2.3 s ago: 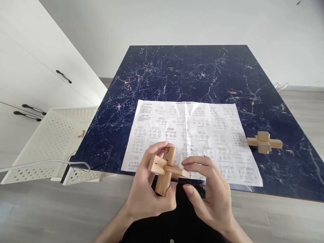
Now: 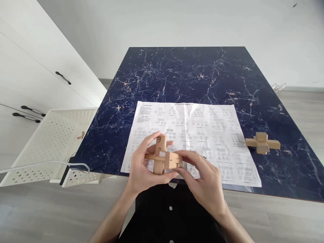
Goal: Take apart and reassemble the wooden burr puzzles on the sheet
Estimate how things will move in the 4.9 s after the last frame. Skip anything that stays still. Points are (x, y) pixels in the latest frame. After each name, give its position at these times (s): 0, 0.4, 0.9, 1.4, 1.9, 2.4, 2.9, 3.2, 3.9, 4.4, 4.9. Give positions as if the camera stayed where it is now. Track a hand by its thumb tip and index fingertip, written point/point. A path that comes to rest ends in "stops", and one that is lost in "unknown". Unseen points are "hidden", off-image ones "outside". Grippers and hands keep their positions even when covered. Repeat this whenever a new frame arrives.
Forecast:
notched wooden piece marked 3: (160, 155) (150, 152) (161, 160) (164, 158) (152, 148) (162, 154) (173, 158) (174, 158) hidden hidden (133, 123)
notched wooden piece with a dot: (174, 161) (180, 146) stops
wooden piece with a closed slot: (156, 158) (152, 156) (163, 164) (165, 168) (154, 212) (194, 140) (185, 142) (183, 141) hidden hidden (145, 112)
left hand: (178, 173)/(162, 132) (168, 168)/(152, 132) (182, 194)/(167, 135) (162, 163)/(168, 137) (154, 139)/(155, 131) (162, 146)/(156, 143) (169, 151)/(163, 148) (173, 153)/(164, 144) (177, 138)/(182, 126) (161, 128)/(165, 111) (186, 128)/(191, 124)
right hand: (178, 164)/(177, 155) (188, 152)/(186, 144) (174, 170)/(169, 169) (178, 170)/(173, 171) (174, 197)/(164, 205) (204, 140)/(203, 149) (194, 146)/(199, 155) (196, 147)/(200, 156) (199, 149)/(199, 152) (212, 152)/(210, 153) (257, 144)/(268, 137)

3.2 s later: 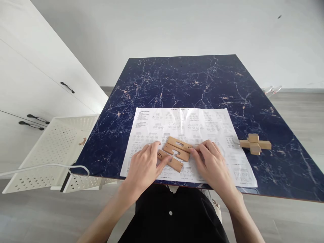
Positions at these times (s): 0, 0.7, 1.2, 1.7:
notched wooden piece marked 3: (171, 161) hidden hidden (133, 129)
wooden piece with a closed slot: (180, 144) hidden hidden (143, 117)
left hand: (170, 156)/(162, 147) (174, 141)/(179, 130) (159, 132)/(162, 116) (182, 131)/(187, 128)
right hand: (192, 150)/(196, 158) (195, 151)/(195, 154) (206, 154)/(205, 155) (250, 146)/(261, 139)

